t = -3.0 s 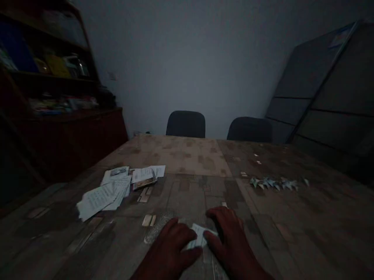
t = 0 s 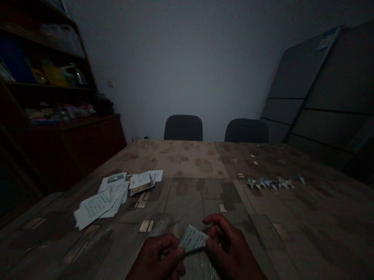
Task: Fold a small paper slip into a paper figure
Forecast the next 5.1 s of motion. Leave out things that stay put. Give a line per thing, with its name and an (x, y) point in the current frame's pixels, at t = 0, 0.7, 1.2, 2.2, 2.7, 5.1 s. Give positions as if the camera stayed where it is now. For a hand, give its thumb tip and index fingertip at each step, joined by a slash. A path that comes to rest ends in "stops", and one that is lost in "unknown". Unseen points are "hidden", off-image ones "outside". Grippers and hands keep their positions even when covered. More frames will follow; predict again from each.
small white printed paper slip: (193, 240) (194, 241) (196, 267) (194, 256) (193, 256) (193, 254)
left hand: (189, 245)/(182, 264) (185, 255)/(189, 253) (185, 263)/(189, 270) (184, 268)/(182, 275) (180, 266)/(180, 264) unknown
right hand: (206, 241)/(202, 227) (205, 252)/(199, 259) (210, 250)/(204, 255) (203, 266)/(204, 266) (204, 252)/(207, 252) (216, 249)/(204, 221)

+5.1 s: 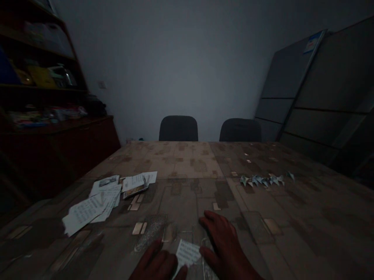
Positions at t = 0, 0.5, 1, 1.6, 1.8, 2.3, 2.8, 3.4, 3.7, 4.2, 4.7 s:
right hand: (211, 248)/(199, 221) (200, 267)/(192, 239) (192, 261)/(192, 244) (208, 250)/(191, 242) (206, 248)/(189, 243) (212, 247)/(202, 253) (207, 261)/(199, 266) (205, 249)/(195, 229) (204, 259)/(193, 255) (200, 267)/(200, 269) (202, 255)/(204, 258)

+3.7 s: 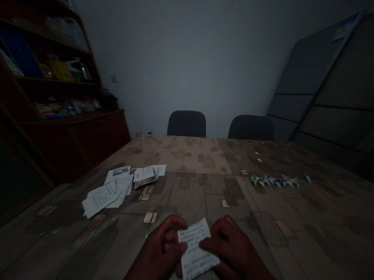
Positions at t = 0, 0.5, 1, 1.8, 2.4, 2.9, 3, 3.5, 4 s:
small white printed paper slip: (196, 249) (199, 252) (199, 243) stops
left hand: (190, 241)/(185, 233) outside/(195, 256) (187, 249)/(189, 254) (187, 246)/(183, 251) (186, 243)/(183, 250) (186, 239)/(189, 238) (182, 239)/(189, 241) (190, 271)/(199, 251) unknown
right hand: (212, 253)/(201, 248) (208, 260)/(207, 261) (209, 248)/(211, 252) (211, 242)/(213, 245) (210, 240)/(211, 245) stops

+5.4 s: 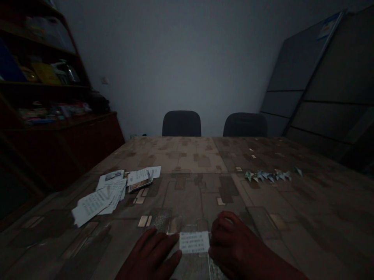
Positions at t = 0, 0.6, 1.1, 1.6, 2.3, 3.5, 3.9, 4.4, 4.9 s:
small white printed paper slip: (194, 242) (195, 242) (193, 241) (194, 242) (193, 243) (196, 257) (195, 245) stops
left hand: (177, 277)/(181, 257) (185, 269)/(195, 254) unknown
right hand: (211, 248)/(220, 260) (208, 248)/(215, 259) (212, 256)/(218, 265) (208, 252)/(200, 237) (202, 255)/(200, 259) (203, 258)/(206, 263) (205, 252)/(210, 256) (205, 243)/(209, 245) (206, 241)/(208, 244)

